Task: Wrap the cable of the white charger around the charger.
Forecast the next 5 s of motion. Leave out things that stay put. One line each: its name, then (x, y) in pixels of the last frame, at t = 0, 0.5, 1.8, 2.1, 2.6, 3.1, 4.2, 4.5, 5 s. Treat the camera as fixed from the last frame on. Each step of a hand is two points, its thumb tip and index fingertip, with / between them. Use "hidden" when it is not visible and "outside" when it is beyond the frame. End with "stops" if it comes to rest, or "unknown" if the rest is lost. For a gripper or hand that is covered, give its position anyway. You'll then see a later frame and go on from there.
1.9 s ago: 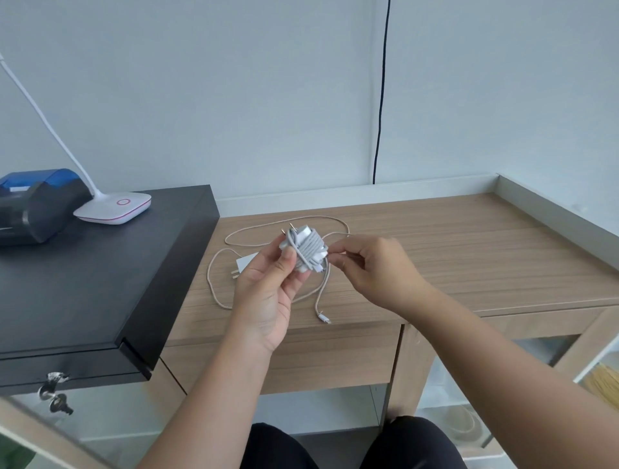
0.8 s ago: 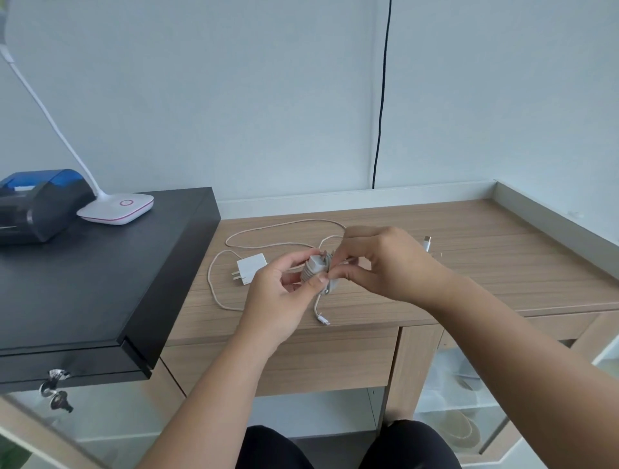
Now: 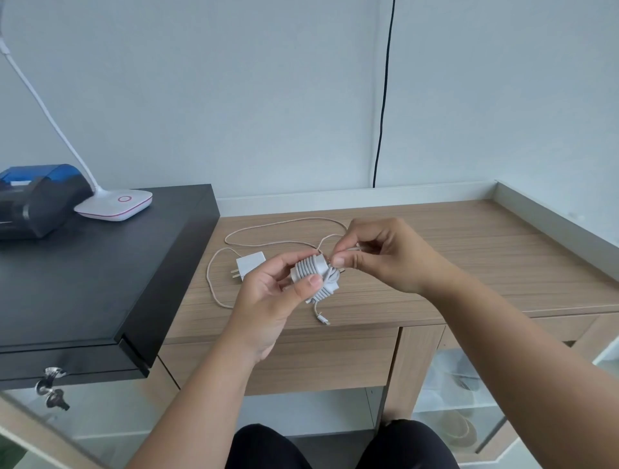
white charger with coiled cable: (315, 277) (322, 270) (328, 266) (318, 263) (322, 262) (332, 269) (308, 270) (323, 283) (337, 291)
left hand: (320, 281)/(318, 255) (319, 272)/(322, 249) (333, 271)/(323, 247) (306, 263)/(312, 250) (308, 265)/(306, 252) (325, 273)/(322, 249) (312, 268)/(297, 254) (333, 281)/(317, 267) (360, 312)/(344, 268)
right hand: (329, 259)/(332, 258) (344, 251)/(346, 260) (356, 265)/(345, 256) (350, 280)/(340, 271) (350, 278)/(339, 275) (358, 281)/(350, 285) (362, 284)/(358, 293) (360, 271)/(356, 267) (363, 285)/(351, 282)

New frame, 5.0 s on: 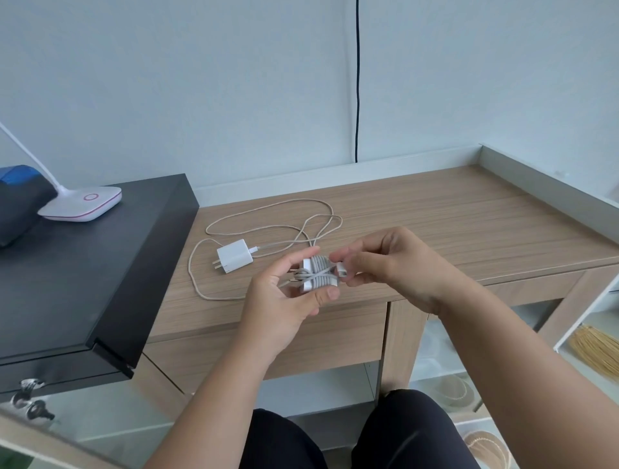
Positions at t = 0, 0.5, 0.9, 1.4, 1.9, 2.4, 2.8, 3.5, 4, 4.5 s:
white charger with coiled cable: (317, 273) (320, 284) (318, 281) (314, 285) (313, 266) (309, 275) (321, 269) (313, 268) (310, 277) (313, 281)
left hand: (342, 292)/(323, 249) (345, 292)/(330, 261) (337, 276)/(313, 244) (331, 291)/(314, 270) (310, 263)/(323, 254) (313, 275)/(310, 249) (325, 278)/(307, 233) (320, 287)/(312, 250) (314, 295)/(311, 253) (318, 299)/(311, 260)
right hand: (344, 264)/(331, 262) (337, 275)/(334, 268) (334, 260)/(335, 254) (329, 267)/(330, 256) (331, 251)/(339, 246) (328, 257)/(336, 258) (337, 263)/(340, 258) (341, 261)/(339, 263) (336, 272)/(336, 277) (329, 271)/(335, 271)

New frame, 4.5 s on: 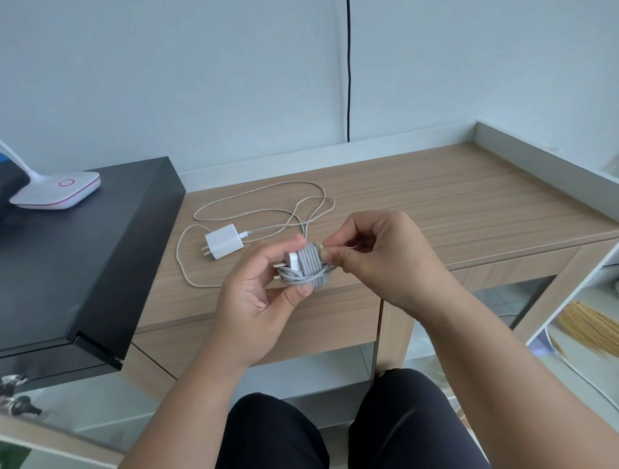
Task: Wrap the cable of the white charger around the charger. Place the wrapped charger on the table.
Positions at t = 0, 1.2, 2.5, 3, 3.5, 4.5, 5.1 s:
white charger with coiled cable: (305, 265) (319, 267) (325, 241) (361, 225) (377, 200) (375, 202) (367, 205)
left hand: (310, 283)/(302, 243) (326, 283)/(320, 240) (332, 255)/(316, 224) (356, 221)/(345, 215) (321, 222)/(319, 204) (257, 228)/(259, 217) (245, 254)/(228, 223)
right hand: (321, 253)/(328, 253) (340, 255)/(338, 257) (346, 243)/(339, 224) (362, 247)/(364, 205) (371, 220)/(381, 185) (368, 218)/(396, 173) (294, 235)/(285, 216)

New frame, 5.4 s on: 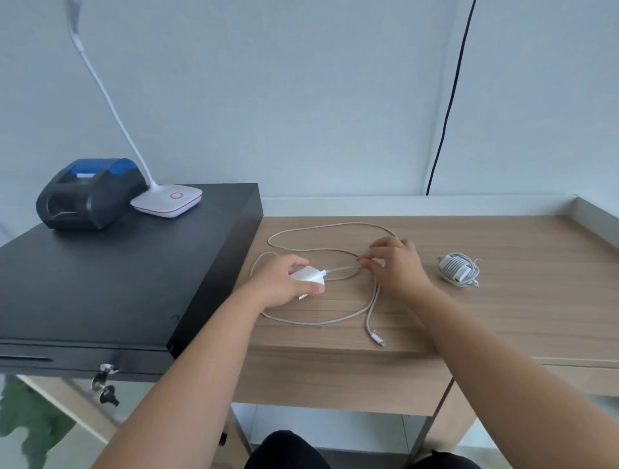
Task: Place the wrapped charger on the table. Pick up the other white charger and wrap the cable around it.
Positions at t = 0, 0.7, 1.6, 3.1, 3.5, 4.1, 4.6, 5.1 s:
white charger with long cable: (308, 278) (320, 263) (344, 218) (307, 185) (280, 158) (323, 227) (232, 146) (352, 248)
left hand: (325, 289)/(311, 262) (333, 219)/(345, 240) (363, 147)/(373, 161) (314, 123)/(330, 123) (260, 101)/(260, 95) (349, 177)/(351, 189) (198, 98)/(209, 103) (375, 196)/(391, 205)
right hand: (361, 259)/(358, 257) (360, 199)/(355, 207) (365, 177)/(381, 195) (444, 189)/(449, 181) (396, 244)/(402, 251) (422, 189)/(425, 178) (426, 271)/(425, 274) (384, 181)/(387, 174)

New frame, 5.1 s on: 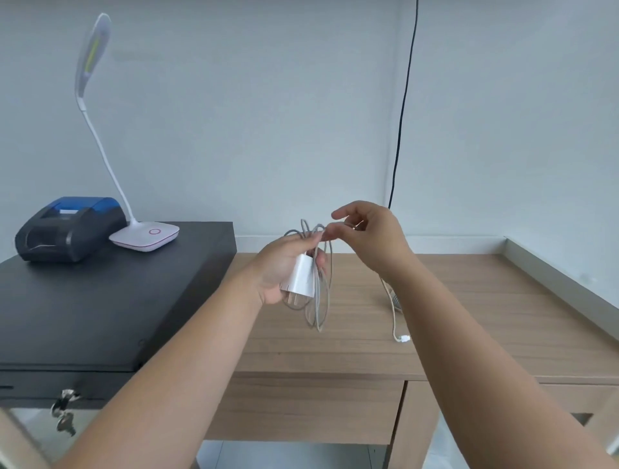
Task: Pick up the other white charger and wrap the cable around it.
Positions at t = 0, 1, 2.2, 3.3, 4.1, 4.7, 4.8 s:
white charger with long cable: (300, 276) (313, 293) (295, 335) (267, 316) (276, 289) (296, 308) (295, 314)
left hand: (323, 235)/(336, 242) (332, 256)/(339, 261) (315, 292)/(319, 307) (257, 308)/(270, 305) (280, 288)/(267, 280) (297, 306)/(292, 288) (299, 316)/(296, 295)
right hand: (330, 223)/(333, 217) (336, 324)/(329, 315) (384, 340)/(372, 337) (313, 268)/(305, 252) (299, 310)/(304, 320) (301, 283)/(313, 282) (298, 283)/(313, 282)

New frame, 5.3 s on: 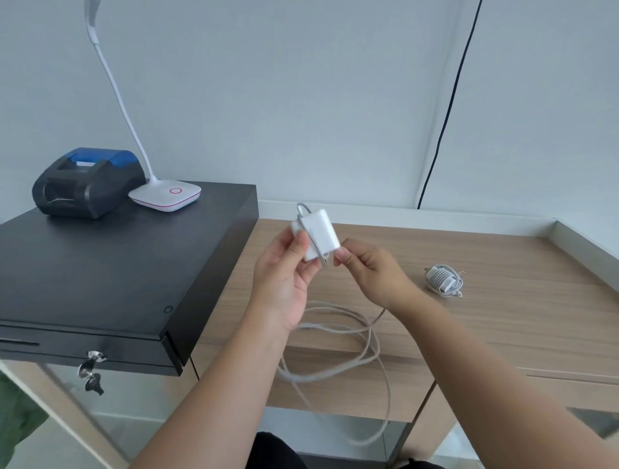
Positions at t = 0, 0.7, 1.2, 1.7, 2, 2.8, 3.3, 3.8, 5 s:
white charger with long cable: (316, 234) (341, 226) (353, 245) (339, 202) (324, 209) (356, 254) (354, 256) (329, 242) (328, 278)
left hand: (305, 234)/(311, 224) (346, 221)/(342, 204) (351, 243)/(352, 221) (332, 199)/(330, 191) (320, 208)/(316, 200) (354, 252)/(354, 230) (347, 254)/(357, 241) (327, 238)/(318, 231) (335, 287)/(326, 259)
right hand: (338, 249)/(336, 266) (354, 212)/(358, 219) (358, 201)/(383, 219) (355, 225)/(360, 248) (343, 250)/(352, 271) (363, 229)/(385, 240) (367, 233)/(370, 256) (350, 266)/(343, 276) (354, 253)/(358, 262)

